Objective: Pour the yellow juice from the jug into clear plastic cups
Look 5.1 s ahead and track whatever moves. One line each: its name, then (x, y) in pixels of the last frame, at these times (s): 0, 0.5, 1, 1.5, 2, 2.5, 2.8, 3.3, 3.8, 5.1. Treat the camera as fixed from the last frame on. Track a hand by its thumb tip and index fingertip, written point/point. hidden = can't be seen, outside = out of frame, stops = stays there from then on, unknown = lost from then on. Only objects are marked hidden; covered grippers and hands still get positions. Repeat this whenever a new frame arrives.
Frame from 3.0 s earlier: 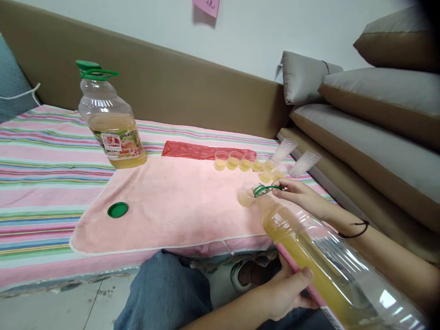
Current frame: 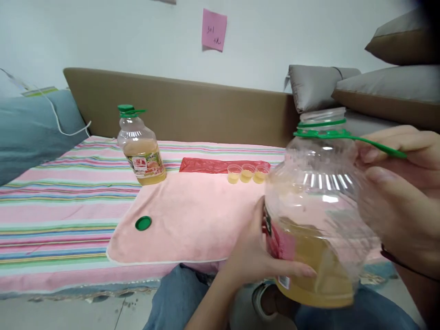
clear juice jug with pink label: (320, 215) (191, 169) (151, 166) (154, 172) (156, 174) (159, 171) (170, 162) stops
clear plastic cup of juice: (261, 207) (261, 207) (261, 207) (261, 207) (261, 207) (261, 207) (261, 207) (261, 207) (262, 207) (276, 198)
left hand: (319, 277)/(280, 199) (197, 203)/(163, 175) (176, 189)/(128, 176) (175, 189)/(129, 180) (180, 191)/(134, 175) (179, 190)/(120, 178) (228, 194)/(212, 169) (263, 215)/(248, 187) (260, 215)/(256, 200) (258, 222)/(259, 210)
right hand: (369, 170)/(365, 148) (215, 142)/(216, 141) (165, 136)/(169, 136) (166, 141)/(159, 136) (272, 166)/(271, 156) (274, 209)/(268, 193) (274, 210)/(270, 194) (287, 190)/(281, 200) (274, 210)/(268, 200) (274, 199)/(277, 189)

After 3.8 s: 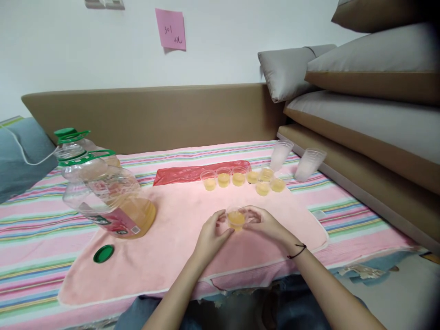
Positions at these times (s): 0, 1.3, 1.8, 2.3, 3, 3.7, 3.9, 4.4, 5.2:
clear plastic cup of juice: (236, 218) (254, 204) (265, 196) (284, 186) stops
left hand: (231, 229)/(228, 212) (231, 236)/(233, 222) (236, 239)/(240, 226) (236, 239)/(241, 226) (235, 239)/(242, 223) (237, 238)/(242, 226) stops
right hand: (243, 223)/(239, 212) (248, 208)/(252, 195) (259, 198)/(265, 188) (276, 185)/(284, 179) stops

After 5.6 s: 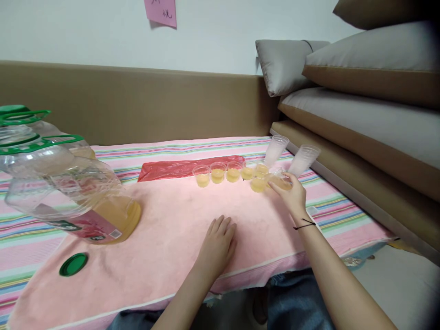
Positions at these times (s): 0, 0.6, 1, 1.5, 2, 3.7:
clear plastic cup of juice: (279, 182) (279, 182) (280, 181) (247, 185) (240, 186) (243, 184)
left hand: (233, 239)/(237, 226) (233, 239)/(237, 226) (233, 240)/(237, 227) (235, 237)/(239, 223) (233, 184)/(236, 185) (238, 184)/(242, 179)
right hand: (269, 182)/(281, 173) (270, 183)/(283, 174) (274, 181)/(284, 172) (242, 188)/(250, 175) (235, 190)/(242, 179) (241, 194)/(246, 180)

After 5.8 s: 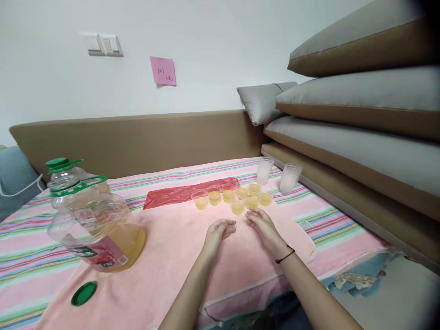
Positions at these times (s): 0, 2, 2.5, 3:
left hand: (229, 222)/(234, 224) (235, 253)/(245, 246) (237, 255)/(247, 247) (237, 256)/(248, 247)

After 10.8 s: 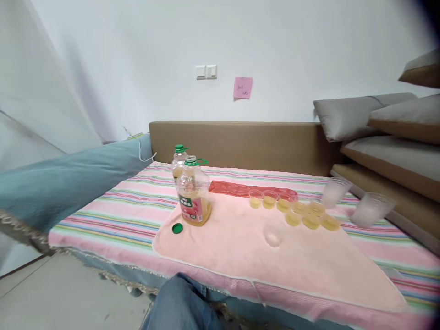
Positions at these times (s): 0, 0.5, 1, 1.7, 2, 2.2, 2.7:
clear juice jug with pink label: (194, 193) (194, 193) (192, 193) (192, 192) (195, 199) (205, 204) (236, 221)

